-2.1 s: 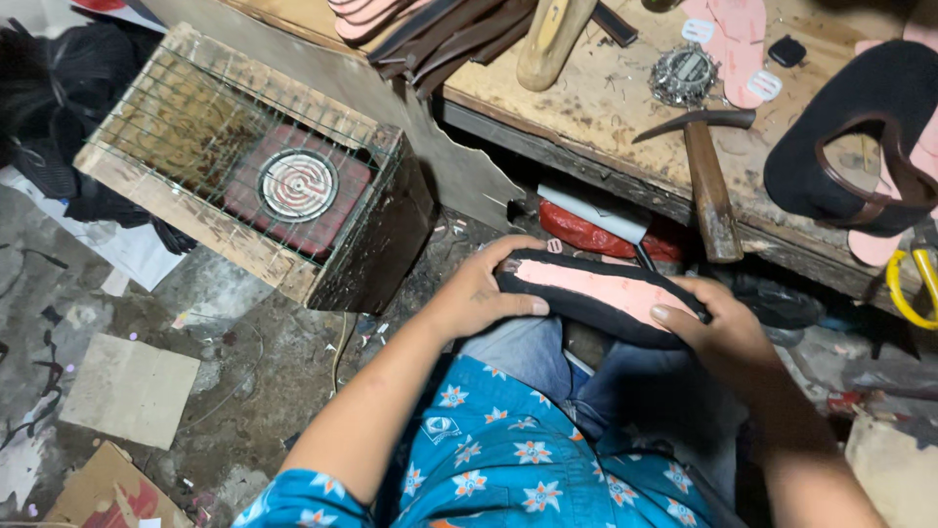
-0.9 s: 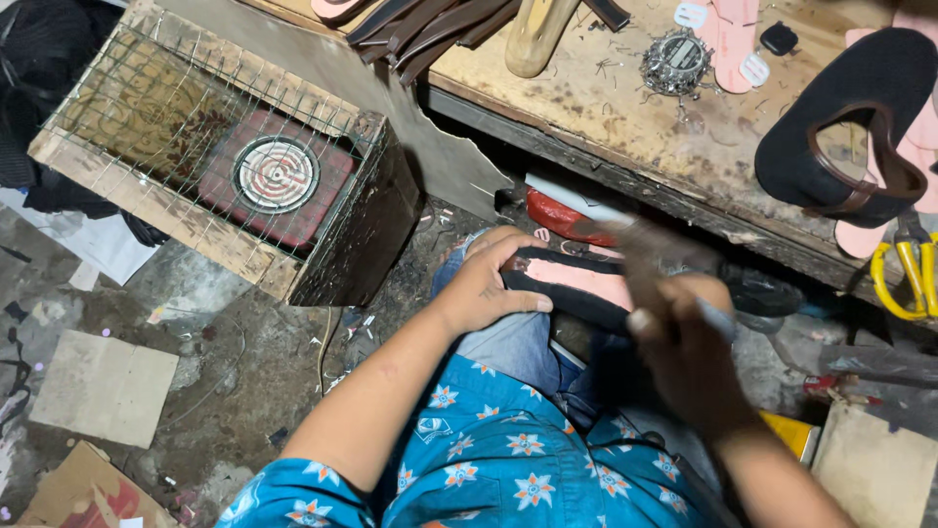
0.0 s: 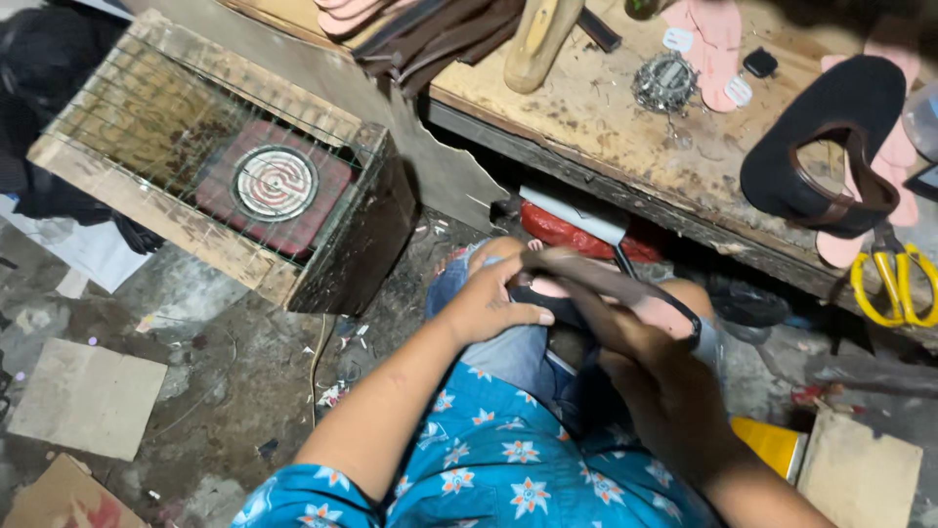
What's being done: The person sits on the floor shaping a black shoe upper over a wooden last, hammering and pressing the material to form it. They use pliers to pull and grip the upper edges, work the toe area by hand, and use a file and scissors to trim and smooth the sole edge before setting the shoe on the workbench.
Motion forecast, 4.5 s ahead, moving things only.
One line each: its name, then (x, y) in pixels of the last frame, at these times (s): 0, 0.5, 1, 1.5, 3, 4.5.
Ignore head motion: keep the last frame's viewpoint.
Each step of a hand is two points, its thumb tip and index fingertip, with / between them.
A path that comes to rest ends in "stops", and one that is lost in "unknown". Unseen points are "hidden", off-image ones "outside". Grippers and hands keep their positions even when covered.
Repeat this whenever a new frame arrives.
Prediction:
black shoe on wooden last: (604, 304) (615, 311) (601, 341) (532, 304) (473, 317) (552, 344)
wooden-handled hammer: (594, 301) (704, 249) (708, 191) (725, 201) stops
grey-handled pliers: hidden hidden hidden hidden (707, 361) (591, 313)
left hand: (546, 322)/(548, 266) (555, 328)/(561, 275) (583, 367)/(610, 304) (492, 261)/(561, 300) (461, 274)/(464, 232) (519, 250)/(554, 273)
right hand: (620, 368)/(623, 314) (696, 295)/(726, 239) (701, 241)/(729, 196) (633, 339)/(636, 313) (680, 365)/(677, 346) (592, 338)/(611, 332)

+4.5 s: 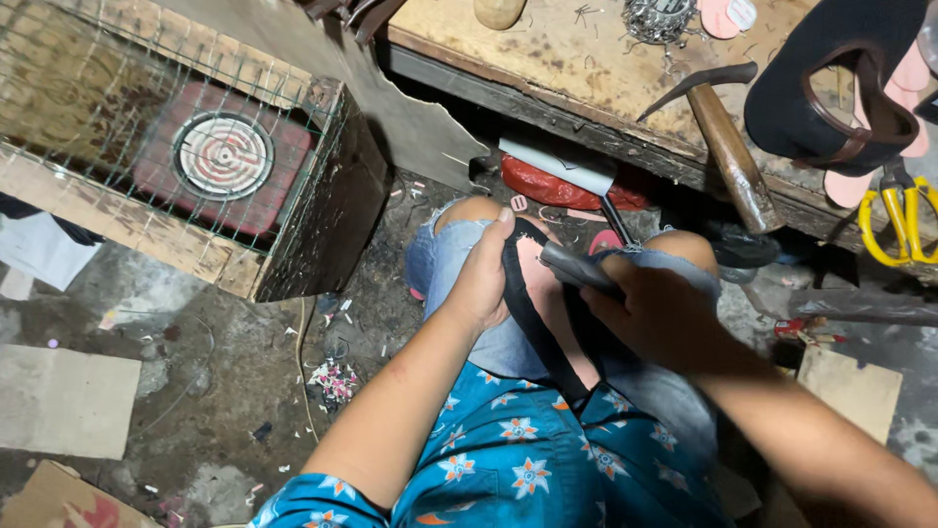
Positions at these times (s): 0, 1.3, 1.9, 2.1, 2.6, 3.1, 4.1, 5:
black shoe on wooden last: (548, 311) (550, 303) (552, 298) (550, 301) (546, 292) (556, 301) (481, 289) (484, 277)
grey-handled pliers: (586, 273) (592, 274) (587, 259) (579, 250) (587, 265) (574, 225) (732, 33) (740, 44)
left hand: (506, 212)/(546, 235) (518, 208)/(551, 227) (521, 203)/(554, 225) (523, 215)/(556, 231) (525, 202)/(555, 222) (523, 202)/(564, 211) (445, 217)/(440, 191) (455, 149)/(442, 122)
right hand: (589, 300)/(608, 291) (586, 303)/(594, 287) (583, 286)/(603, 281) (593, 277)/(607, 263) (568, 282)/(563, 279) (552, 243)/(563, 218) (702, 77)/(757, 46) (607, 321)/(587, 288)

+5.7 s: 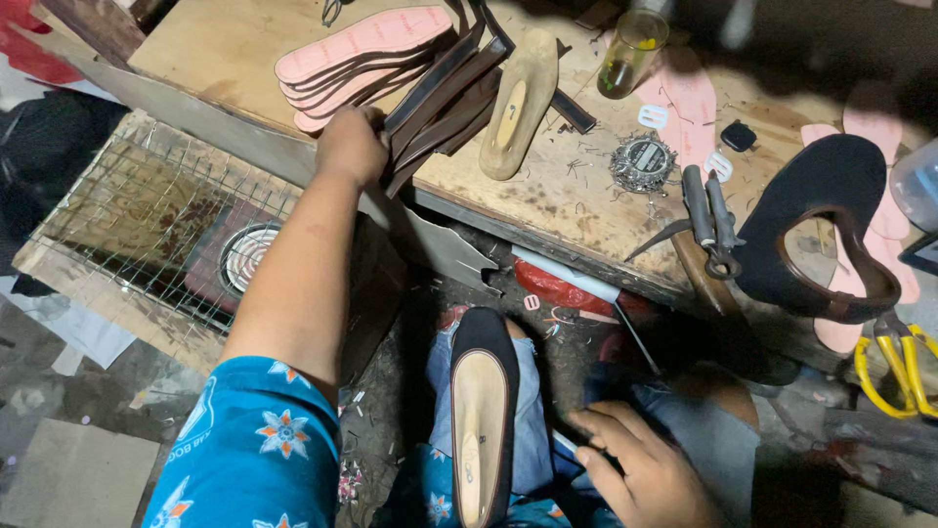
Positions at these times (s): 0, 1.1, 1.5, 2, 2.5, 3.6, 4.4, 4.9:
black strap with brown edges: (428, 91) (384, 263) (285, 428) (168, 430) (256, 294) hidden (235, 282) (232, 305)
brown leather strap: hidden (456, 164) (476, 88) (452, 145) stops
left hand: (388, 127)/(386, 109) (434, 245)/(434, 234) (372, 380)/(379, 363) (170, 413)/(165, 401) (232, 306)/(246, 298) (180, 307)/(204, 284) (175, 295)/(196, 278) (173, 329)/(185, 318)
right hand: (585, 455)/(577, 411) (487, 227)/(485, 223) (489, 165)/(488, 160) (544, 291)/(542, 281) (728, 400)/(740, 395) (738, 413)/(752, 422) (736, 418)/(750, 431) (734, 428)/(737, 423)

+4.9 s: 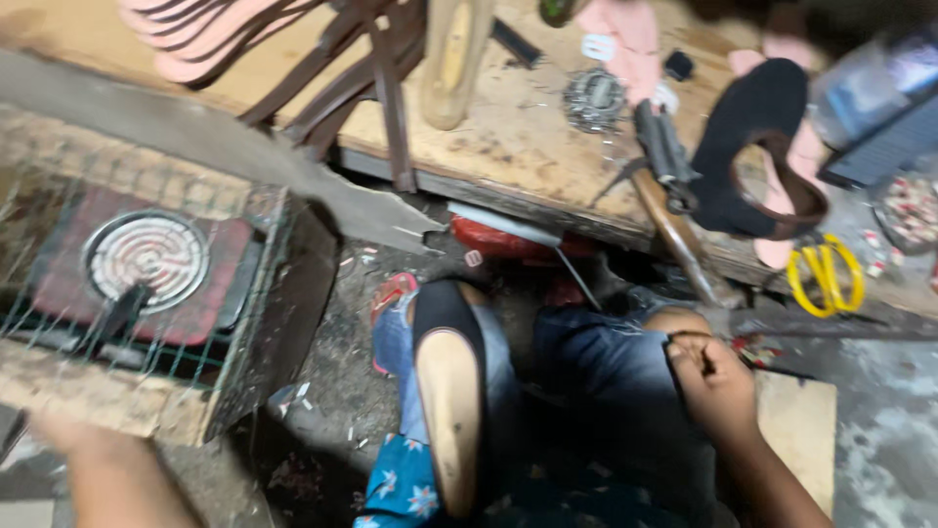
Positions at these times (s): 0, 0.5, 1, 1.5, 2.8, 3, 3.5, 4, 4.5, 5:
black strap with brown edges: (117, 320) (249, 414) (452, 343) (447, 333) (461, 288) (464, 277) (478, 294) (524, 334) (528, 341) (537, 383)
yellow-handled scissors: (824, 267) (824, 267) (824, 267) (824, 267) (824, 267) (824, 267) (824, 267) (808, 240) (816, 251) (660, 379)
left hand: (36, 365)/(51, 348) (265, 403)/(267, 383) (474, 352)/(468, 336) (371, 290)/(387, 293) (387, 247)/(393, 254) (374, 260)/(382, 260) (384, 275)/(403, 277) (495, 307)/(503, 286) (502, 306)/(515, 306) (552, 321)/(567, 323)
right hand: (680, 348)/(682, 343) (559, 394)/(542, 356) (539, 403)/(539, 390) (559, 383)/(560, 394) (569, 346)/(574, 359) (585, 307)/(568, 304) (588, 303)/(572, 282) (783, 266)/(806, 252) (810, 276)/(809, 273) (620, 394)/(615, 366)

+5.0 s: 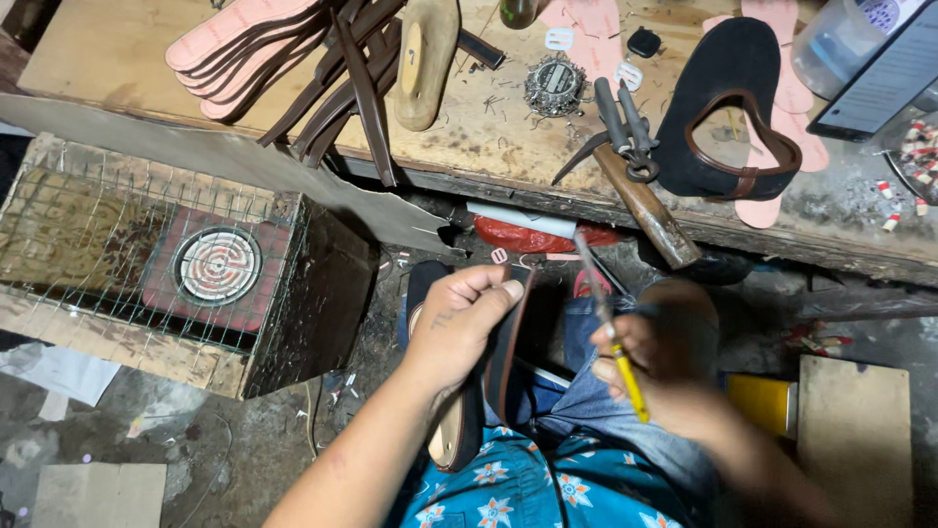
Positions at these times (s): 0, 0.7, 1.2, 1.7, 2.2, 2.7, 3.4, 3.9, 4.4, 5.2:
black strap with brown edges: (503, 346) (497, 365) (464, 299) (385, 290) (375, 315) (406, 309) (412, 319) (404, 321) (409, 331) (312, 314)
yellow-handled scissors: (613, 337) (587, 355) (594, 336) (560, 348) (551, 352) (552, 357) (549, 368) (544, 369) (544, 366) (839, 218)
left hand: (515, 290)/(530, 291) (522, 316)/(526, 328) (394, 249)/(399, 245) (458, 278)/(462, 274) (457, 285)/(459, 280) (502, 305)/(476, 289) (514, 328)/(511, 309) (502, 315)/(496, 299) (511, 324)/(506, 310) (413, 321)/(403, 293)
right hand: (600, 363)/(601, 339) (570, 378)/(582, 379) (562, 376)/(568, 344) (552, 362)/(533, 339) (534, 362)/(527, 346) (534, 380)/(543, 368) (527, 423)/(530, 380) (534, 419)/(524, 366) (543, 410)/(521, 355) (819, 229)/(867, 229)

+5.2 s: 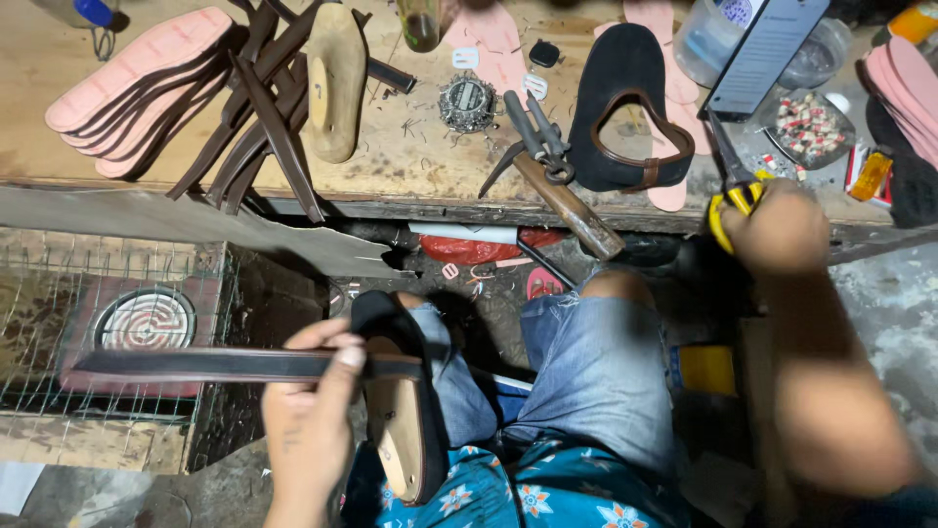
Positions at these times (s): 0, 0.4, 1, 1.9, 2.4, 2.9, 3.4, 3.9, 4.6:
black shoe on wooden last: (399, 399) (399, 399) (399, 399) (433, 365) (460, 371) (495, 394) (499, 334) (486, 347) (476, 341)
black strap with brown edges: (242, 365) (291, 356) (366, 339) (433, 372) (457, 382) (495, 417) (455, 357) hidden hidden
yellow-handled scissors: (736, 191) (712, 177) (708, 189) stops
left hand: (353, 353)/(340, 326) (338, 345)/(342, 324) (333, 326)/(349, 318) (380, 380)/(406, 372) (397, 381)/(425, 381) (431, 393)/(504, 388) (472, 378)/(427, 298) (488, 380)/(451, 304) (483, 370)/(448, 321)
right hand: (723, 203)/(761, 197) (704, 180)/(733, 164) (462, 341)/(468, 345) (490, 345)/(499, 369) (521, 375)/(508, 387) (522, 390)/(511, 401) (529, 412)/(512, 363) (504, 318)/(490, 301) (487, 315)/(472, 299)

